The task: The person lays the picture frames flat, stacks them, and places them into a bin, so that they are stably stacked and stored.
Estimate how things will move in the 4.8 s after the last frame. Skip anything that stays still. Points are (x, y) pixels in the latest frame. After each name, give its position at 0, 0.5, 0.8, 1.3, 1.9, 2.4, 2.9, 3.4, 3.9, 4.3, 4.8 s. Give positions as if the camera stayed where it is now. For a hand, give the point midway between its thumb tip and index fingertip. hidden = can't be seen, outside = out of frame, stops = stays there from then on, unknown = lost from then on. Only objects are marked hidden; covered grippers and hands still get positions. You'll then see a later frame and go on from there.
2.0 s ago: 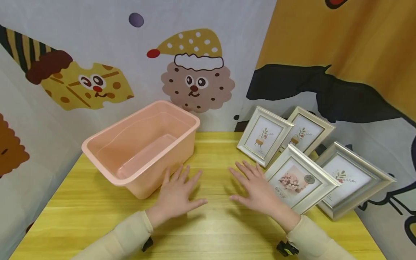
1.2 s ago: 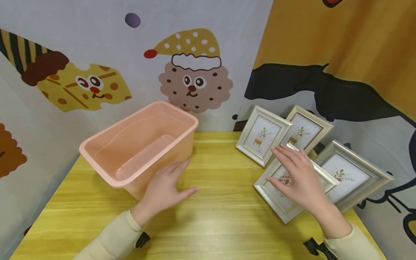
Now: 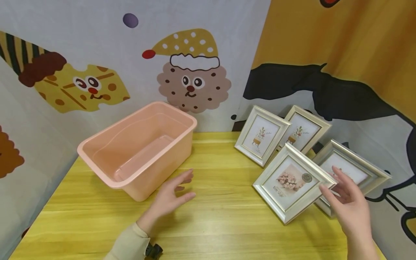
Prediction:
silver-white picture frame with pink flower photo: (291, 182) (289, 181) (278, 178) (258, 177) (249, 181) (247, 176) (243, 171) (240, 169) (234, 170) (227, 173) (222, 179)
left hand: (195, 182) (202, 180) (209, 174) (222, 162) (228, 162) (224, 169) (216, 173) (210, 175) (204, 175) (197, 175) (191, 172)
right hand: (331, 179) (325, 181) (317, 174) (295, 167) (285, 165) (282, 162) (278, 160) (274, 160) (266, 163) (259, 168) (253, 178)

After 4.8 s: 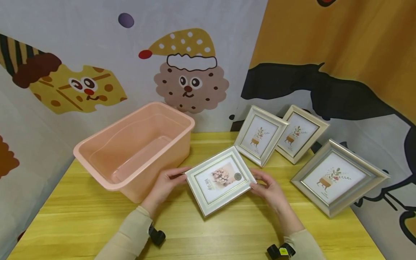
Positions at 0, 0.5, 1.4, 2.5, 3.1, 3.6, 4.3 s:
right hand: (252, 179) (250, 186) (250, 189) (250, 193) (246, 193) (259, 185) (281, 176)

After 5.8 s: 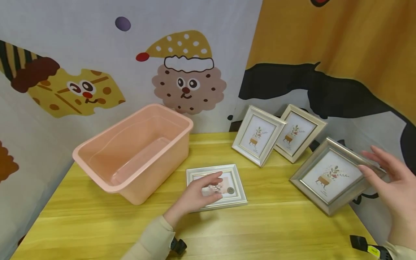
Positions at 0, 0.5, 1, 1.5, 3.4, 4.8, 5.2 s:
gray metallic picture frame with deer print: (333, 176) (333, 176) (333, 176) (317, 174) (283, 174) (264, 154) (254, 155)
left hand: (224, 185) (233, 189) (238, 190) (250, 185) (256, 164) (230, 159) (219, 156)
right hand: (371, 156) (377, 161) (373, 168) (360, 164) unknown

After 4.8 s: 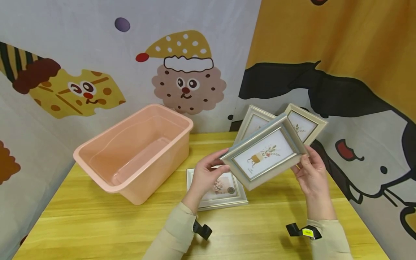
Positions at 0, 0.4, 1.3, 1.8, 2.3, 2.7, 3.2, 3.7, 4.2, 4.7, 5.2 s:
gray metallic picture frame with deer print: (264, 154) (254, 155) (229, 166) (220, 172) (217, 178) (215, 180) stops
left hand: (230, 159) (218, 156) (195, 155) (189, 159) (187, 165) (187, 169) (187, 170) (188, 171) stops
right hand: (305, 150) (293, 154) (263, 167) (253, 176) (247, 180) (245, 183) stops

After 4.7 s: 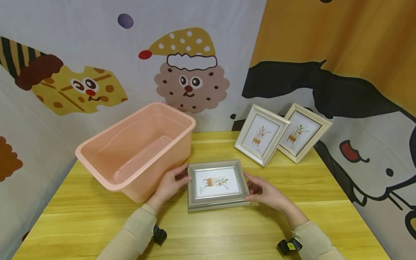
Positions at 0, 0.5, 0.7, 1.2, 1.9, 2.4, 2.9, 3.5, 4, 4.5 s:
left hand: (190, 172) (190, 172) (190, 172) (187, 171) (192, 172) (201, 171) (213, 173) (225, 176) (231, 177) (234, 177)
right hand: (246, 186) (246, 186) (247, 186) (255, 182) (274, 169) (286, 159) (292, 150) (289, 139) (287, 134) (286, 127)

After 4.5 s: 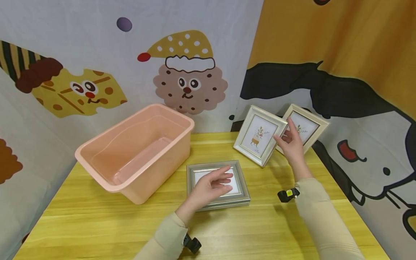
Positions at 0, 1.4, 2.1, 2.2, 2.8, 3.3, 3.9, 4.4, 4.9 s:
white picture frame with deer print: (259, 135) (275, 143) (270, 154) (268, 156) (260, 164) (261, 154) (259, 150) (254, 146) (247, 145)
left hand: (233, 177) (235, 164) (228, 146) (231, 146) (239, 158) (235, 161) (226, 163) (219, 159) (212, 155)
right hand: (284, 127) (306, 139) (306, 145) (303, 146) (293, 147) (295, 144) (295, 144) (291, 144) (284, 145)

